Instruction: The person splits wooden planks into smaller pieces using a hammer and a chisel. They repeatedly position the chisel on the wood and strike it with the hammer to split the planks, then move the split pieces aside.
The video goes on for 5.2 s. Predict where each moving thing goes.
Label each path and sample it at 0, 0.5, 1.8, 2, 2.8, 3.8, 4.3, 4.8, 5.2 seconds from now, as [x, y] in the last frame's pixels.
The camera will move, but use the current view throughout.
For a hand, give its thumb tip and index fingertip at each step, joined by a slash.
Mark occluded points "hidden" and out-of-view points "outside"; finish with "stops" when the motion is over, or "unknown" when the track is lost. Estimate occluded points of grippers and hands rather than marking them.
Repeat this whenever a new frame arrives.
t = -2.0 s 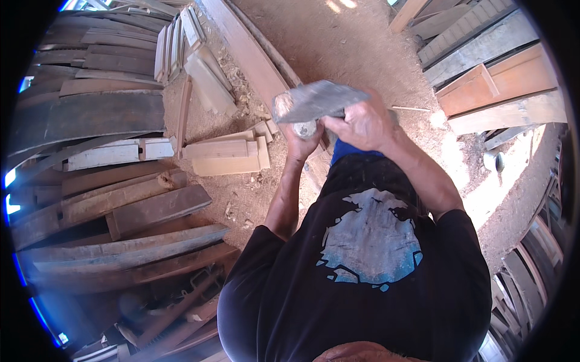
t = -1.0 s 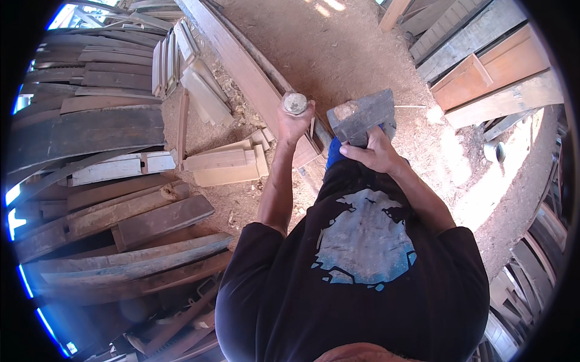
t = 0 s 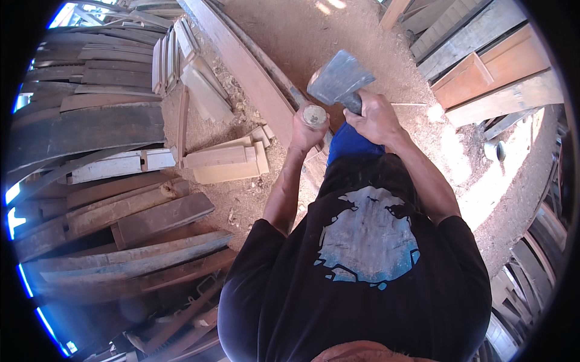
steel axe-shaped hammer with dark handle: [343, 82] [386, 67] [374, 121] [386, 119] [386, 115] [340, 97] [355, 104] [416, 100] [422, 105]
wooden-handled chisel: [314, 116] [305, 111] [296, 106] [281, 98] [297, 104] [322, 127] [297, 114] [376, 120] [391, 117]
left hand: [327, 115]/[320, 108] [322, 109]/[313, 109] [313, 104]/[304, 102] [302, 94]/[291, 93] [316, 103]/[306, 102] [334, 129]/[330, 116] [316, 113]/[307, 112] [406, 149]/[415, 138] [414, 158]/[432, 155]
right hand: [349, 112]/[353, 102] [362, 102]/[362, 86] [346, 139]/[351, 133] [353, 135]/[358, 132] [354, 130]/[357, 126] [346, 121]/[349, 111] [340, 129]/[342, 111] [400, 108]/[383, 95] [404, 121]/[388, 109]

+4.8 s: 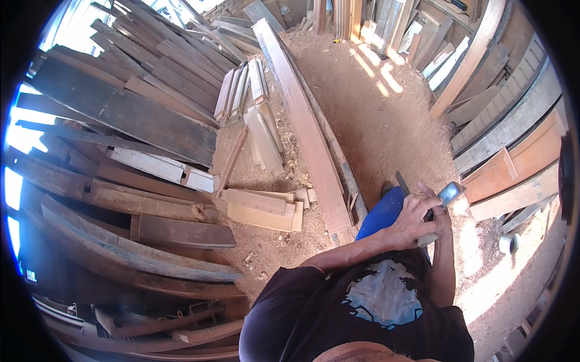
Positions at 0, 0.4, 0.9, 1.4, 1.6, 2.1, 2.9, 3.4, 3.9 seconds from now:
steel axe-shaped hammer with dark handle: [448, 195] [451, 201] [477, 186] [464, 186] [463, 164] [449, 138] [399, 86] [325, 44] [288, 57]
wooden-handled chisel: [412, 208] [424, 207] [455, 197] [470, 218] [474, 195] [459, 160] [387, 81] [344, 50] [311, 56]
long reddish wooden plank: [305, 127] [305, 127] [314, 121] [307, 101] [305, 109] [295, 82] [285, 70] [277, 86] [276, 77]
left hand: [430, 235]/[439, 227] [434, 244]/[449, 244] [352, 215]/[328, 193] [345, 223]/[317, 203] [348, 220]/[319, 208] [343, 161]/[319, 162] [328, 149]/[299, 140] [310, 157]/[300, 160] [302, 126]/[290, 135]
right hand: [433, 201]/[422, 187] [433, 212]/[423, 200] [459, 189]/[459, 183] [464, 200]/[465, 194] [467, 181]/[469, 176] [452, 152]/[454, 149] [405, 95]/[402, 93] [333, 48]/[333, 48] [297, 57]/[298, 59]

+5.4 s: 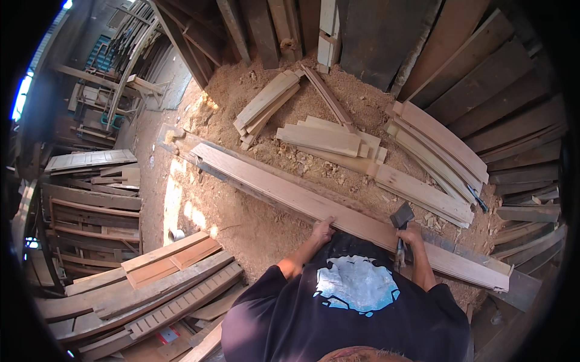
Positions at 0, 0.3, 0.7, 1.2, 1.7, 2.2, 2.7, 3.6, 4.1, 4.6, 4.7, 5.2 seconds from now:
steel axe-shaped hammer with dark handle: [402, 217] [412, 220] [387, 221] [309, 230] [289, 241] [340, 264] [391, 299] [385, 313] [379, 301] [381, 296] [382, 295] [373, 298]
wooden-handled chisel: [400, 252] [411, 248] [383, 256] [308, 264] [288, 265] [314, 277] [355, 301] [360, 306] [352, 297] [352, 292] [352, 292] [345, 291]
long reddish wooden plank: [340, 215] [334, 216] [317, 215] [228, 216] [160, 225] [144, 205] [362, 233] [383, 236] [388, 236] [390, 234] [398, 239] [396, 233]
left hand: [334, 215]/[332, 213] [325, 220]/[323, 212] [291, 209]/[290, 199] [199, 232]/[205, 197] [152, 264]/[150, 220] [160, 252]/[146, 221] [298, 272]/[327, 241] [320, 241]/[347, 220] [326, 229]/[355, 212] [332, 232]/[362, 215] [341, 237]/[371, 220] [329, 223]/[356, 207]
right hand: [395, 234]/[401, 228] [407, 234]/[413, 231] [378, 236]/[387, 231] [298, 242]/[302, 236] [280, 253]/[281, 242] [321, 265]/[325, 257] [377, 296]/[378, 292] [377, 306]/[376, 305] [370, 295]/[368, 296] [370, 291]/[369, 292] [371, 290]/[369, 291] [363, 290]/[362, 291]

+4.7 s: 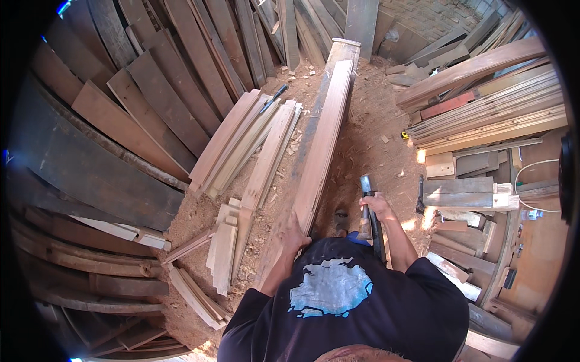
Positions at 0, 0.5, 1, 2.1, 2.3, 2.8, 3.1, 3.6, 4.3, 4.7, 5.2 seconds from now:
steel axe-shaped hammer with dark handle: [366, 186] [372, 194] [376, 191] [414, 176] [417, 185] [418, 147] [414, 108] [407, 100] [403, 58] [391, 72] [391, 77]
wooden-handled chisel: [365, 220] [367, 226] [372, 223] [412, 195] [412, 179] [410, 141] [407, 118] [395, 106] [370, 35] [364, 48] [361, 48]
long reddish wooden plank: [312, 181] [310, 181] [310, 177] [328, 122] [331, 102] [332, 91] [331, 88] [334, 85] [341, 73] stops
left hand: [311, 240]/[293, 212] [302, 251]/[285, 227] [307, 248]/[287, 220] [337, 131]/[325, 122] [338, 106]/[325, 96] [339, 76]/[339, 66] [337, 80]/[338, 72] [339, 79]/[344, 68] [377, 44]/[379, 39] [368, 54]/[367, 48] [367, 54]/[366, 49]
right hand: [362, 200]/[363, 201] [365, 207]/[366, 208] [370, 205]/[371, 206] [409, 183]/[410, 186] [410, 188]/[410, 192] [412, 147]/[411, 150] [409, 109]/[408, 112] [401, 97]/[397, 101] [389, 54]/[388, 60] [374, 65]/[376, 69] [370, 70]/[371, 72]

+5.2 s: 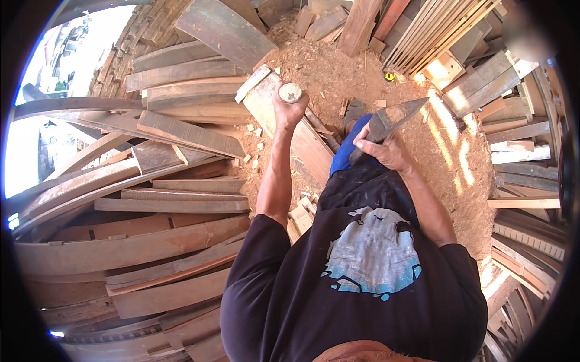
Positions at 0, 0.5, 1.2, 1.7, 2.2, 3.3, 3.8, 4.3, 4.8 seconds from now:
steel axe-shaped hammer with dark handle: [392, 122] [420, 63] [306, 106] [358, 118] [380, 131] [388, 135] [311, 77] [300, 99] [359, 67]
wooden-handled chisel: [290, 93] [288, 100] [293, 118] [280, 102] [264, 135] [293, 89] [300, 95] [298, 119] [297, 93]
left hand: [305, 92]/[296, 87] [307, 102]/[299, 95] [309, 112]/[302, 98] [300, 95]/[290, 92] [304, 118]/[302, 108] [309, 91]/[303, 85] [315, 96]/[310, 85] [311, 113]/[305, 100] [314, 95]/[306, 88]
right hand: [359, 144]/[360, 140] [358, 90]/[363, 85] [326, 112]/[322, 97] [338, 137]/[338, 119] [351, 145]/[353, 140] [356, 144]/[363, 145] [333, 97]/[333, 87] [320, 118]/[319, 103] [346, 99]/[349, 86]

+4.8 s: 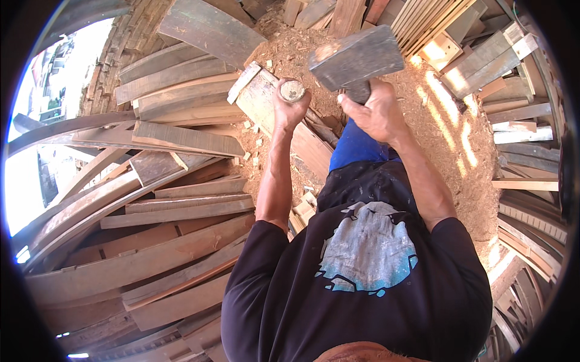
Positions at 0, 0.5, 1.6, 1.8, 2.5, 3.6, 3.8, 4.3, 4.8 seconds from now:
steel axe-shaped hammer with dark handle: [355, 62] [359, 55] [304, 91] [317, 73] [303, 90] [390, 59] [395, 59] [323, 93] [322, 93]
wooden-handled chisel: [291, 91] [303, 92] [292, 117] [288, 106] [290, 111] [297, 96] [300, 96] [313, 110] [314, 114]
left hand: [309, 91]/[300, 84] [318, 95]/[312, 88] [310, 112]/[303, 103] [304, 100]/[297, 92] [309, 106]/[303, 93] [316, 95]/[307, 87] [317, 96]/[309, 89] [328, 104]/[322, 92] [327, 109]/[321, 96]
right hand: [344, 98]/[346, 83] [346, 87]/[350, 76] [321, 116]/[320, 97] [324, 106]/[324, 89] [324, 110]/[321, 93] [372, 94]/[376, 80] [375, 94]/[378, 80] [346, 109]/[348, 96] [340, 116]/[343, 100]

